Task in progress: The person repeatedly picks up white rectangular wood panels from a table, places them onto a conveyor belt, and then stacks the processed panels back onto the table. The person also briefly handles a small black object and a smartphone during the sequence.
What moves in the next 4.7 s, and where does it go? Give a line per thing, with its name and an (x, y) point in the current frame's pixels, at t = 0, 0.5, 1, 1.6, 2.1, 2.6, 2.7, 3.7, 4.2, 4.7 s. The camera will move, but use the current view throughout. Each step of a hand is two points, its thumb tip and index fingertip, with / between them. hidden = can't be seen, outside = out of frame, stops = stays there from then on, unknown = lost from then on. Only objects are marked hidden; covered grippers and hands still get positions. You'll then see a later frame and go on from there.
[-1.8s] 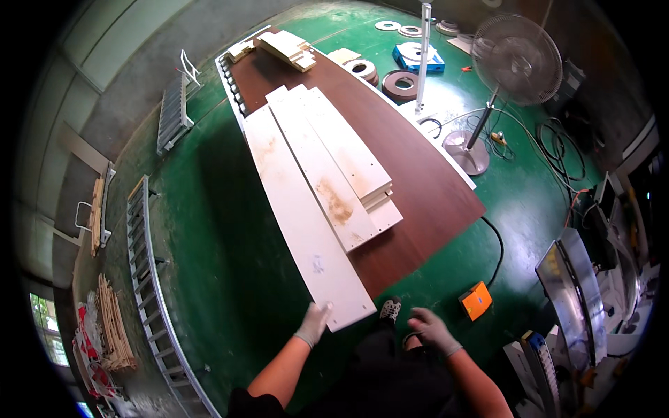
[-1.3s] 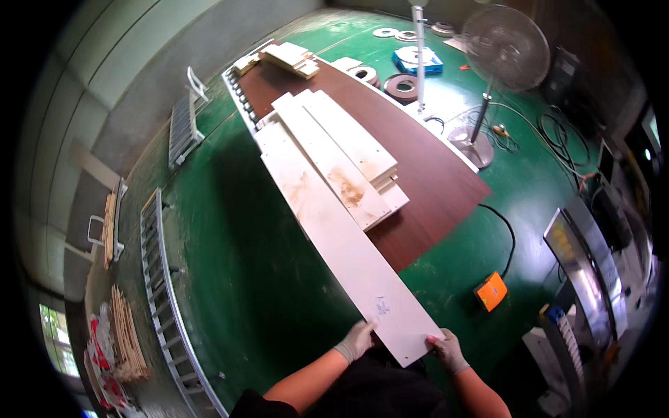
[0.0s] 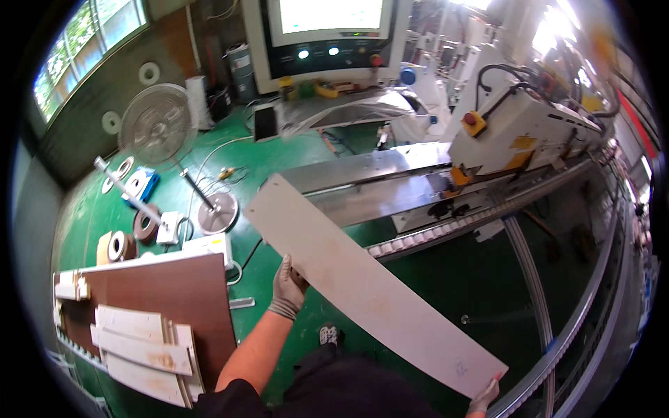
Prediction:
long white wood panel: (361, 295) (419, 304) (416, 285) (428, 276) (463, 260) (499, 245) (507, 241) hidden hidden hidden
narrow stained white wood panel: (138, 351) (138, 351) (138, 351) (138, 351) (138, 351) (138, 351) (138, 351) (138, 351) (136, 349) (192, 356)
left hand: (287, 254)/(303, 248) (379, 236)/(381, 243) (368, 221)/(376, 235) (393, 222)/(402, 233) (439, 206)/(445, 219) (471, 199)/(471, 208) (478, 198)/(478, 211) (257, 318)/(258, 322) (192, 369)/(194, 365) (283, 359)/(293, 350)
right hand: (501, 374)/(488, 369) outside outside outside/(474, 417) (515, 398)/(502, 397) (539, 371)/(528, 374) (542, 363)/(536, 371) (364, 246)/(369, 246) (342, 249)/(344, 245) (284, 338)/(283, 339)

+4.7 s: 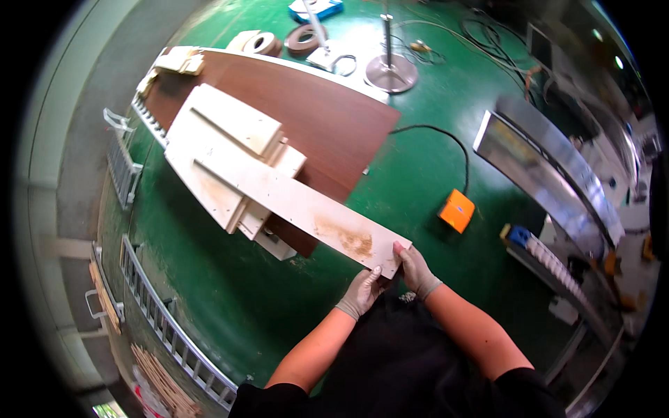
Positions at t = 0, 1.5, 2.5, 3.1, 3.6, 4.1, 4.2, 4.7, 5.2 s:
narrow stained white wood panel: (293, 201) (548, 412) (588, 303) (610, 290) (614, 314) (613, 331) hidden hidden hidden
left hand: (378, 264)/(389, 259) (507, 370)/(502, 365) (557, 245)/(554, 253) (571, 259)/(560, 264) (589, 278)/(584, 284) (586, 294)/(583, 286) (568, 298)/(566, 286) (378, 190)/(375, 193) (271, 153)/(252, 150)
right hand: (397, 244)/(390, 241) (483, 366)/(493, 376) (500, 368)/(485, 378) (512, 372)/(500, 379) (535, 377)/(526, 381) (590, 334)/(592, 333) (586, 299)/(590, 295) (542, 253)/(545, 254) (539, 235)/(540, 244)

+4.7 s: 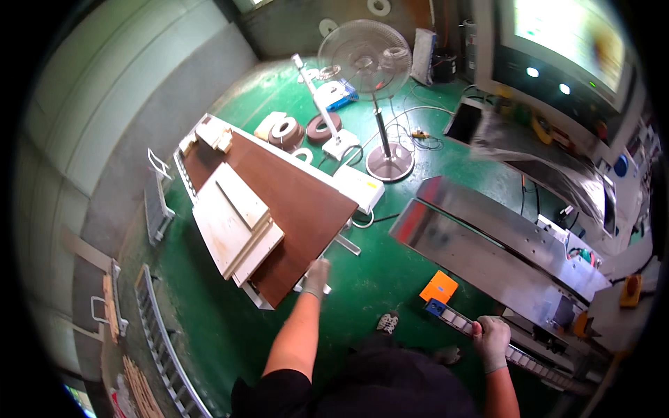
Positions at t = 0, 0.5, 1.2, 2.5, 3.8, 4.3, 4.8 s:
short narrow white wood panel: (241, 194) (231, 190) (231, 198) (383, 261) (562, 361) (594, 373) (583, 394)
left hand: (329, 263)/(330, 265) (265, 226)/(254, 222) (274, 241)/(264, 237) (319, 238)/(342, 235) (520, 317)/(508, 330) (558, 338)/(552, 351) (573, 353)/(564, 360)
right hand: (474, 323)/(481, 325) (476, 307)/(483, 316) (478, 302)/(484, 310) (456, 343)/(458, 332) outside outside outside

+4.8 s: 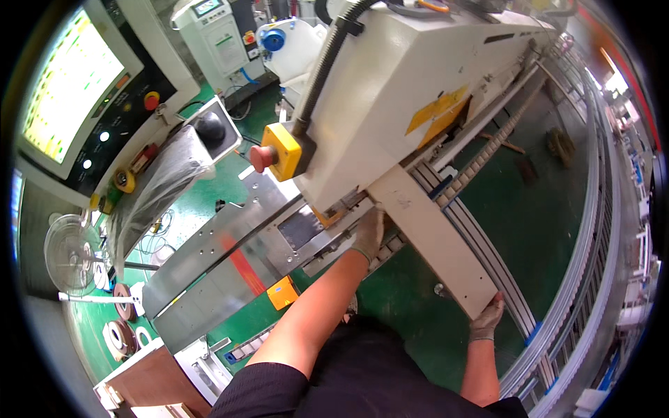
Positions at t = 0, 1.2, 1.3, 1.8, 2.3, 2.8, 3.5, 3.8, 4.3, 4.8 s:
short narrow white wood panel: (429, 235) hidden hidden hidden hidden hidden hidden (586, 217) stops
wide stained white wood panel: outside outside outside outside outside outside (216, 413) (250, 386) (278, 364) (274, 359)
left hand: (383, 207)/(390, 216) outside outside outside outside outside outside (232, 408)/(235, 397) (236, 367)/(242, 361) (202, 340)/(200, 331)
right hand: (501, 294)/(493, 284) (270, 309)/(278, 300) (268, 310)/(277, 302) (270, 296)/(282, 288) (271, 300)/(284, 289) (238, 388)/(233, 378) (272, 399)/(287, 400) (344, 390)/(338, 389) (342, 407)/(337, 397) (324, 408)/(321, 398)

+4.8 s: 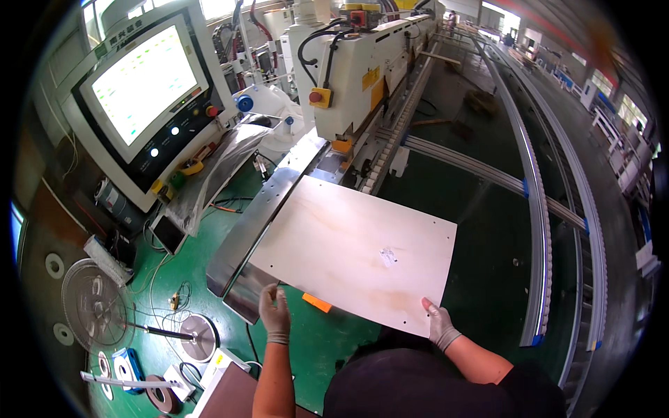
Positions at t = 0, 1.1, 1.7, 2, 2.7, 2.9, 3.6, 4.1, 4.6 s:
wide stained white wood panel: (358, 251) (383, 182) (410, 157) (432, 63) stops
wide grooved white wood panel: outside outside outside outside outside outside outside outside (324, 328)
left hand: (283, 291)/(278, 288) (270, 309)/(248, 291) (277, 304)/(250, 286) (310, 336)/(286, 327) outside outside outside outside (301, 386)/(302, 373)
right hand: (424, 300)/(415, 302) (448, 226)/(438, 232) (469, 193)/(455, 190) (437, 212)/(427, 219) (383, 292)/(378, 289) (376, 317)/(373, 313) outside (311, 329)/(315, 331) (443, 277)/(434, 281)

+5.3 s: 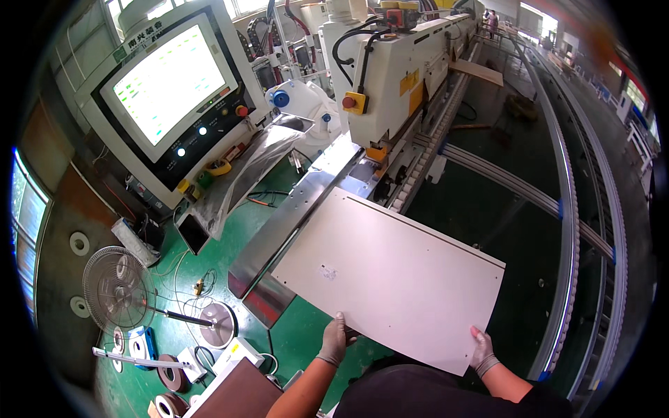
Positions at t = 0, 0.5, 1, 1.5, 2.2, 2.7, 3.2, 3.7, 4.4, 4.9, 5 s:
wide grooved white wood panel: (392, 277) (395, 220) (411, 169) (430, 166) (460, 138) stops
large long grooved white wood panel: outside outside outside outside outside outside outside outside outside (296, 400) (298, 388)
left hand: (339, 314)/(352, 318) (327, 298)/(328, 306) (322, 276)/(294, 255) (326, 278)/(296, 251) (296, 391)/(280, 397) outside outside outside outside outside outside/(296, 403)
right hand: (473, 328)/(465, 325) (476, 310)/(461, 315) (497, 256)/(485, 261) (519, 226)/(510, 224) (438, 260)/(433, 264) (420, 308)/(417, 293) (382, 322)/(381, 318) (352, 372)/(353, 368) (320, 375)/(319, 376) (429, 280)/(423, 287) (461, 281)/(450, 286)

